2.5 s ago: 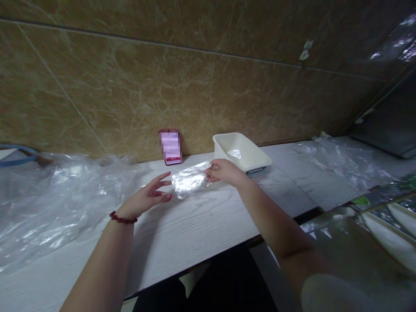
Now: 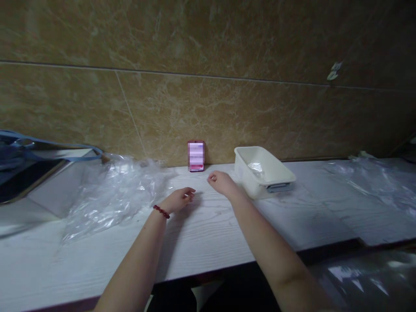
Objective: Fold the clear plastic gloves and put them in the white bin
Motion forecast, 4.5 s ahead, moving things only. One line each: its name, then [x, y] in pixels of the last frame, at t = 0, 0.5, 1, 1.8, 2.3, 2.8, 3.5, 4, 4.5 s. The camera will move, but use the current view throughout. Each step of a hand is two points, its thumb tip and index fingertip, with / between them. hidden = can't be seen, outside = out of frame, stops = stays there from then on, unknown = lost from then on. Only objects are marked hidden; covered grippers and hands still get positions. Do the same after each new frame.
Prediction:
clear plastic glove: hidden hidden hidden hidden hidden [111, 184] [154, 216] [193, 200] [199, 158]
left hand: [193, 197]/[196, 194] [189, 199]/[194, 197] [151, 192]/[151, 184] [113, 188]/[106, 193] unknown
right hand: [210, 179]/[209, 180] [194, 188]/[194, 189] [194, 189]/[193, 190] [194, 189]/[193, 190] [194, 189]/[193, 190] [195, 187]/[194, 188] [187, 194]/[179, 172] [203, 171]/[204, 170] [211, 144]/[208, 143]

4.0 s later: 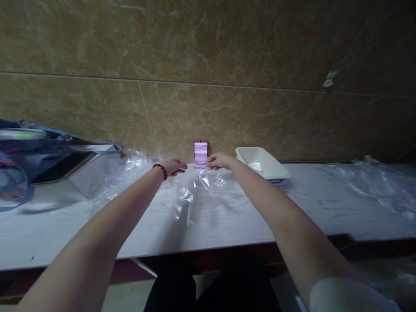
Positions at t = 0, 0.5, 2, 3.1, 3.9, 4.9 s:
clear plastic glove: [197, 189] [203, 154] [208, 196] stops
right hand: [206, 166]/[207, 166] [214, 142]/[212, 142] [208, 200]/[203, 192] [208, 193]/[207, 182] [195, 207]/[193, 194] [197, 198]/[194, 189]

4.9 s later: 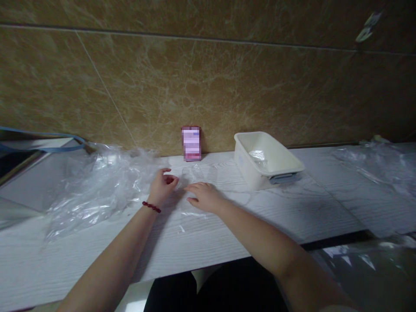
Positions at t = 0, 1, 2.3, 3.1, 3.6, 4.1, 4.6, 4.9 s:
clear plastic glove: [202, 198] [202, 197] [204, 197] [204, 197] [204, 197] [205, 198] [212, 195] [213, 195]
left hand: [178, 178]/[172, 170] [180, 188]/[183, 182] [184, 192]/[186, 182] [180, 185]/[181, 174] [183, 184]/[184, 176] [186, 184]/[188, 177] [222, 181]/[219, 180] [223, 176]/[222, 177]
right hand: [188, 199]/[185, 189] [200, 184]/[195, 184] [185, 197]/[189, 184] [225, 177]/[227, 173] [230, 184]/[233, 182] [229, 181]/[228, 178] [229, 181]/[227, 170] [228, 185]/[222, 171]

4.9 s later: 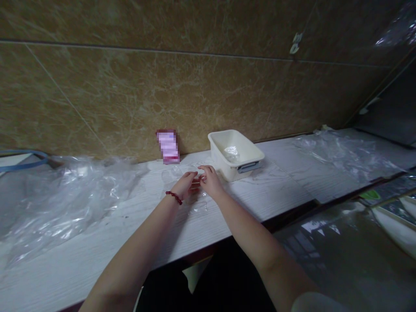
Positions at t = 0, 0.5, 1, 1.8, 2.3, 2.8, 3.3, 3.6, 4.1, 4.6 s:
left hand: [199, 173]/[198, 174] [200, 176]/[198, 175] [192, 181]/[191, 176] [186, 189]/[186, 184] [188, 189]/[190, 186] [185, 190]/[189, 187] [184, 190]/[186, 184] [185, 189]/[186, 184] [182, 187]/[183, 186] [180, 190]/[182, 191]
right hand: [204, 181]/[198, 169] [201, 183]/[194, 171] [196, 196]/[195, 177] [198, 197]/[196, 185] [200, 198]/[201, 188] [203, 205]/[204, 196] [202, 206]/[198, 193] [200, 207]/[198, 195] [200, 213]/[198, 197] [200, 201]/[197, 191]

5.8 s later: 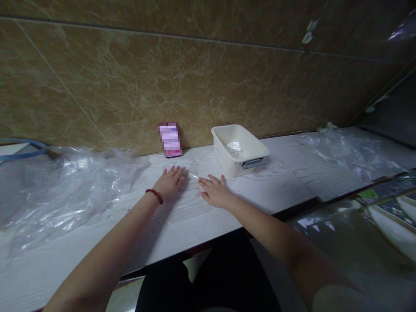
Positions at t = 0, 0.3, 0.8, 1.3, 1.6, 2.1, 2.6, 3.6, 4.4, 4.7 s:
clear plastic glove: [187, 188] [187, 188] [187, 188] [187, 188] [187, 188] [185, 190] [183, 193] stops
left hand: [183, 179]/[185, 170] [180, 172]/[181, 166] [193, 189]/[195, 177] [189, 189]/[192, 178] [171, 217]/[176, 207] [169, 216]/[172, 212] [166, 221]/[169, 210] [165, 211]/[172, 205] [165, 195]/[165, 199] [167, 191]/[164, 197]
right hand: [201, 194]/[199, 181] [201, 194]/[199, 181] [201, 194]/[199, 181] [203, 195]/[201, 181] [211, 203]/[207, 192] [205, 220]/[199, 198] [200, 201]/[191, 193] [201, 204]/[191, 202] [194, 185]/[195, 186] [196, 183]/[197, 184]

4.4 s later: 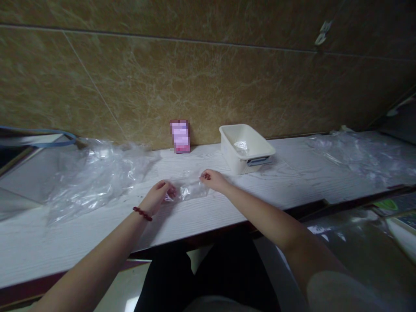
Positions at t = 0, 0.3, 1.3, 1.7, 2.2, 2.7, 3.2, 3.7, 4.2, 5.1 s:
left hand: [174, 185]/[173, 189] [175, 182]/[173, 187] [174, 184]/[175, 177] [173, 185]/[174, 177] [176, 184]/[176, 172] [168, 177]/[168, 172] [169, 180]/[168, 176] [168, 190]/[175, 180] [166, 188]/[172, 180] [165, 179]/[171, 177]
right hand: [200, 179]/[201, 180] [202, 177]/[203, 179] [204, 178]/[201, 169] [201, 181]/[199, 171] [204, 174]/[200, 167] [204, 178]/[201, 170] [200, 178]/[198, 169] [199, 179]/[198, 169] [198, 180]/[198, 170] [198, 179]/[200, 166]

